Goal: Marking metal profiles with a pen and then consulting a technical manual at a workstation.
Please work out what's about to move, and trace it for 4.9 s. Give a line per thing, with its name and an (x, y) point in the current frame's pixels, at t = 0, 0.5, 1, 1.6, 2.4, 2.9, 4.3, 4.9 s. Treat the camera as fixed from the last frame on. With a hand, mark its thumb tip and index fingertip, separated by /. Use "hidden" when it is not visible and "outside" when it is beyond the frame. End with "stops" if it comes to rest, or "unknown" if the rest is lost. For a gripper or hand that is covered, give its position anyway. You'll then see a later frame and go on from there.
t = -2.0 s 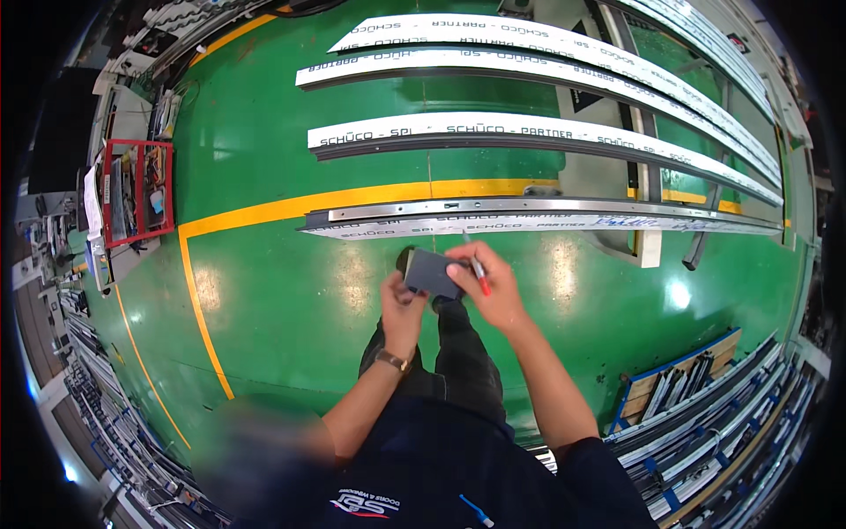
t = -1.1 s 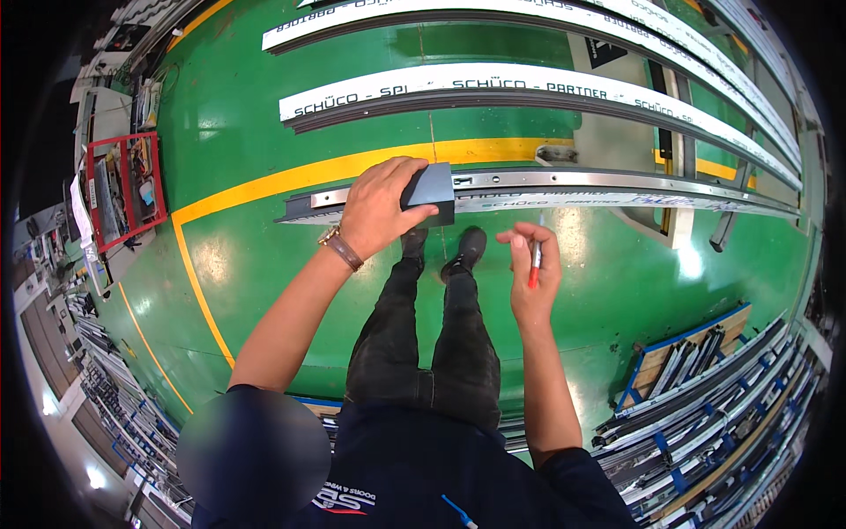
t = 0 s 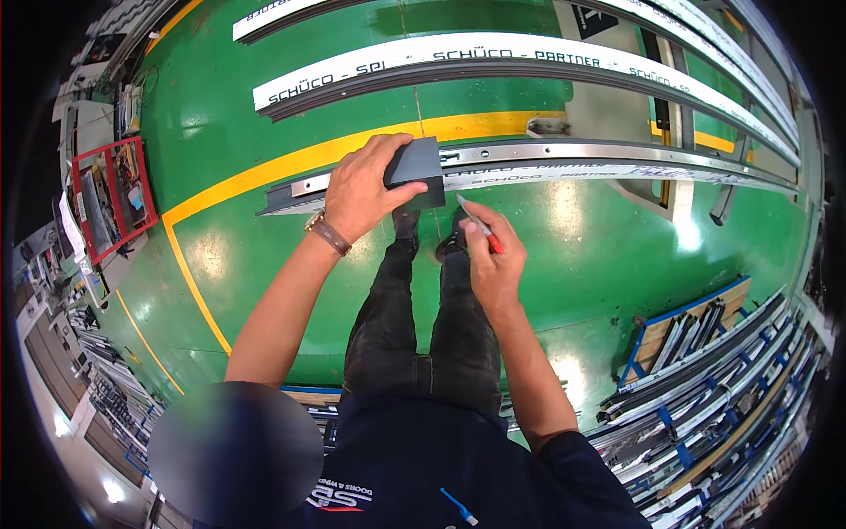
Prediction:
dark gray L-shaped angle template: (419, 171) (418, 171) (419, 171) (419, 171) (451, 166) (416, 171) (414, 170) (453, 166)
red and silver marker pen: (481, 226) (468, 221) (503, 233) (509, 238) (506, 230) (478, 229) (473, 215) (518, 235)
left hand: (422, 188)/(406, 140) (422, 187)/(406, 140) (422, 187)/(406, 141) (423, 188)/(405, 141) (457, 184)/(441, 136) (419, 188)/(403, 141) (419, 187)/(403, 141) (456, 183)/(442, 135)
right hand: (469, 224)/(469, 207) (458, 214)/(458, 194) (497, 235)/(494, 210) (503, 238)/(504, 227) (505, 231)/(501, 218) (474, 232)/(475, 212) (467, 218)/(467, 190) (517, 237)/(516, 215)

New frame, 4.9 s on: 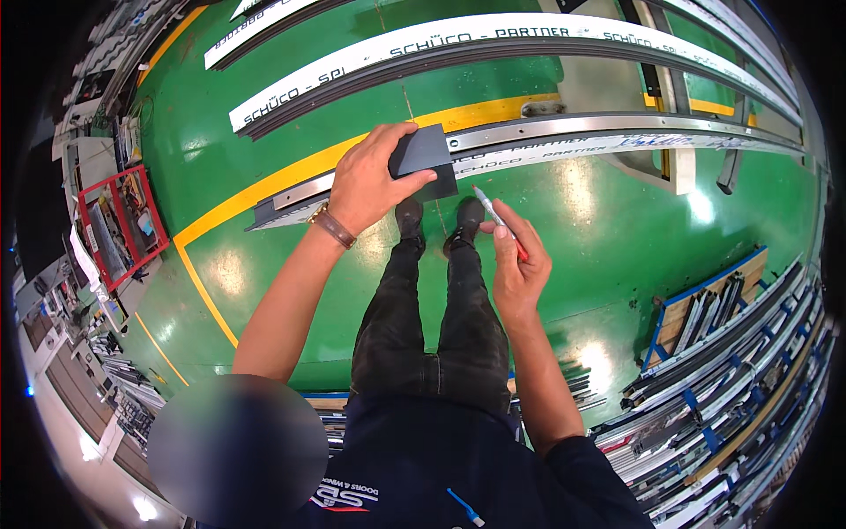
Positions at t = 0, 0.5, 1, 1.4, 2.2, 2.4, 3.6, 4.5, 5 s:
dark gray L-shaped angle template: (426, 160) (438, 158) (436, 159) (436, 158) (435, 158) (434, 157) (708, 239) (731, 145) (717, 135)
red and silver marker pen: (500, 224) (503, 218) (499, 218) (500, 217) (485, 203) (487, 203) (685, 337) (728, 242) (729, 221)
right hand: (499, 226)/(497, 203) (501, 221)/(500, 199) (498, 220)/(498, 198) (497, 221)/(498, 198) (482, 209)/(485, 186) (483, 207)/(486, 180) (686, 341)/(686, 329) (732, 244)/(727, 232) (733, 223)/(727, 211)

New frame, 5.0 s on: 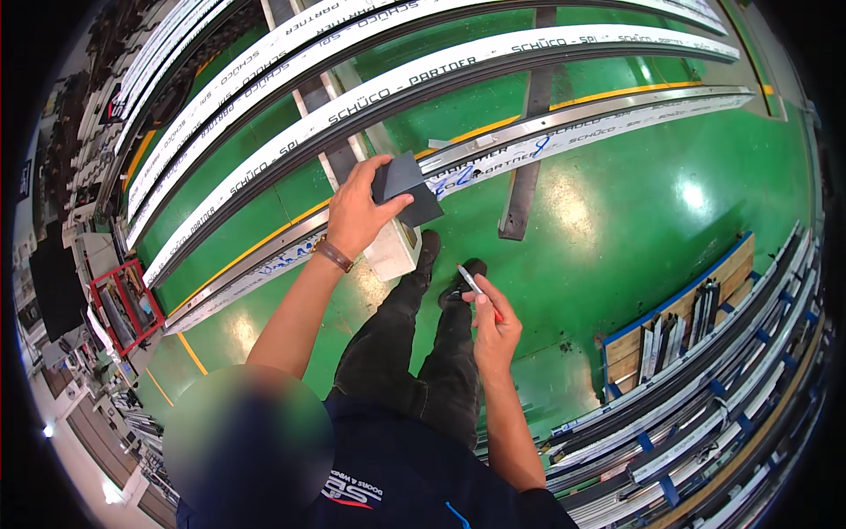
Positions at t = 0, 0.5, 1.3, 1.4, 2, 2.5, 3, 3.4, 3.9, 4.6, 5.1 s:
dark gray L-shaped angle template: (407, 189) (406, 188) (423, 182) (419, 184) (450, 171) (458, 172) (350, 273) (323, 275) (330, 259) (429, 180) (425, 181)
red and silver marker pen: (478, 292) (489, 292) (493, 277) (492, 278) (514, 282) (521, 296) (492, 213) (466, 221) (415, 243) (514, 290) (489, 223)
left hand: (409, 199)/(386, 160) (397, 214)/(377, 161) (421, 201)/(401, 155) (418, 204)/(397, 160) (451, 189)/(428, 146) (451, 193)/(425, 142) (327, 286)/(299, 239) (295, 288)/(270, 243) (304, 270)/(282, 224) (429, 197)/(404, 156) (424, 196)/(400, 157)
right hand: (482, 294)/(480, 277) (491, 293)/(489, 277) (495, 279)/(493, 264) (495, 278)/(492, 263) (516, 281)/(512, 267) (530, 278)/(517, 279) (491, 196)/(522, 153) (462, 212)/(497, 165) (428, 253)/(431, 216) (515, 269)/(513, 263) (484, 227)/(484, 211)

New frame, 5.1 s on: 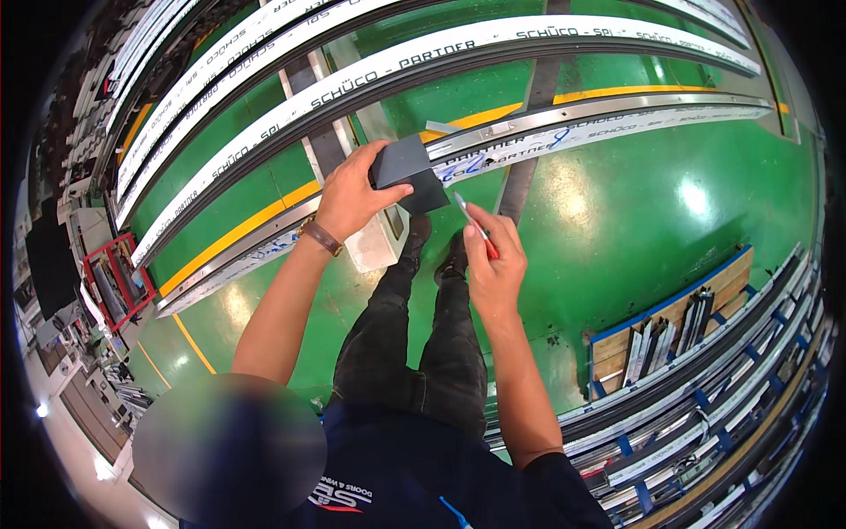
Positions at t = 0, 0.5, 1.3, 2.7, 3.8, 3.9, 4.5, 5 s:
dark gray L-shaped angle template: (411, 173) (412, 172) (413, 172) (433, 166) (461, 158) (466, 152) (465, 153) (449, 159)
red and silver marker pen: (476, 225) (467, 210) (463, 204) (490, 204) (538, 229) (543, 225) (595, 216) (568, 215)
left hand: (409, 190)/(386, 146) (410, 189)/(388, 144) (410, 189)/(387, 143) (431, 180)/(409, 136) (456, 180)/(436, 130) (464, 173)/(438, 127) (456, 183)/(440, 124) (441, 187)/(425, 132)
right hand: (470, 229)/(471, 211) (462, 208)/(461, 192) (458, 200)/(456, 184) (485, 198)/(484, 184) (544, 233)/(540, 218) (552, 226)/(543, 213) (615, 197)/(602, 211) (587, 193)/(573, 209)

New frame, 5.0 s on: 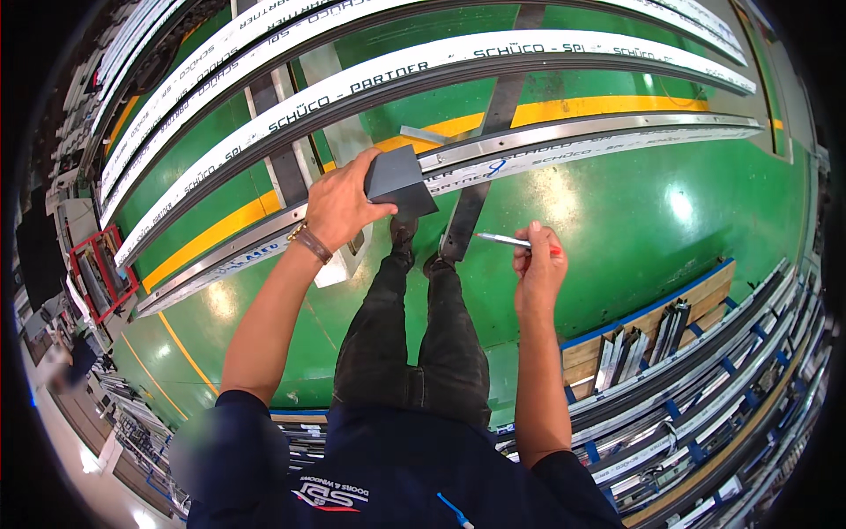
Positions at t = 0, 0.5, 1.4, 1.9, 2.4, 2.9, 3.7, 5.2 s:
dark gray L-shaped angle template: (400, 183) (389, 186) (390, 187) (390, 187) (391, 185) (387, 190) (409, 178) (521, 254)
red and silver marker pen: (517, 242) (476, 243) (464, 224) (445, 226) (439, 219) (489, 230) (488, 235) (622, 266)
left hand: (392, 210)/(377, 156) (389, 210)/(371, 154) (389, 205)/(371, 154) (389, 206)/(371, 155) (390, 205)/(373, 154) (388, 207)/(369, 157) (409, 201)/(389, 150) (524, 287)/(510, 224)
right hand: (538, 220)/(523, 235) (493, 221)/(481, 232) (468, 220)/(460, 212) (441, 224)/(440, 212) (434, 208)/(429, 197) (497, 225)/(485, 215) (499, 229)/(484, 221) (611, 270)/(610, 260)

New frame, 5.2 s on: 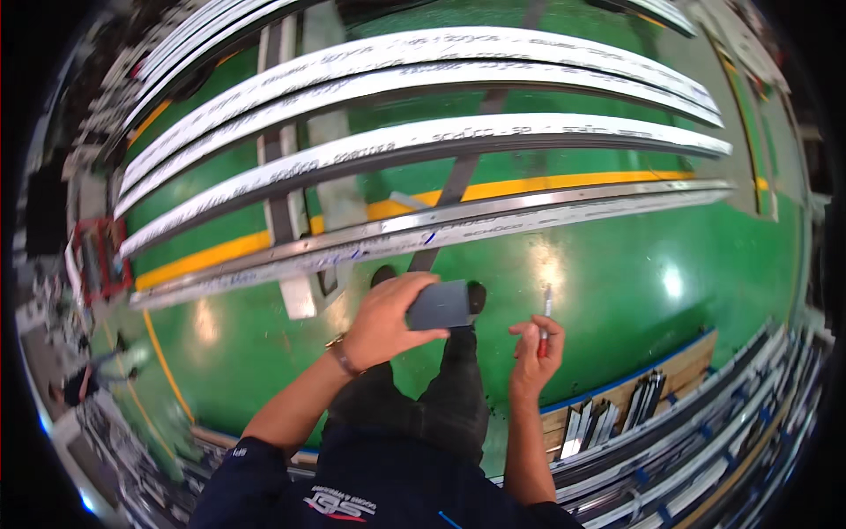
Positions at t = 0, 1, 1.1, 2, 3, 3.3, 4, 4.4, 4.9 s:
dark gray L-shaped angle template: (439, 305) (399, 327) (408, 320) (348, 326) (359, 248) (354, 260) (368, 241) stops
red and silver marker pen: (545, 324) (452, 310) (447, 314) (378, 340) (394, 255) (392, 253) (364, 198) (354, 198) (354, 199)
left hand: (442, 334)/(430, 280) (387, 359)/(362, 300) (348, 343)/(321, 280) (256, 289)/(249, 259) (302, 302)/(287, 279) (369, 276)/(364, 271) (381, 250)/(380, 265) (363, 248)/(354, 273) (360, 242)/(352, 259)
right hand: (533, 327)/(534, 319) (437, 343)/(439, 339) (434, 343)/(437, 340) (351, 351)/(359, 353) (370, 271)/(375, 268) (372, 275)/(372, 263) (365, 250)/(363, 211) (363, 247)/(357, 215) (363, 245)/(355, 215)

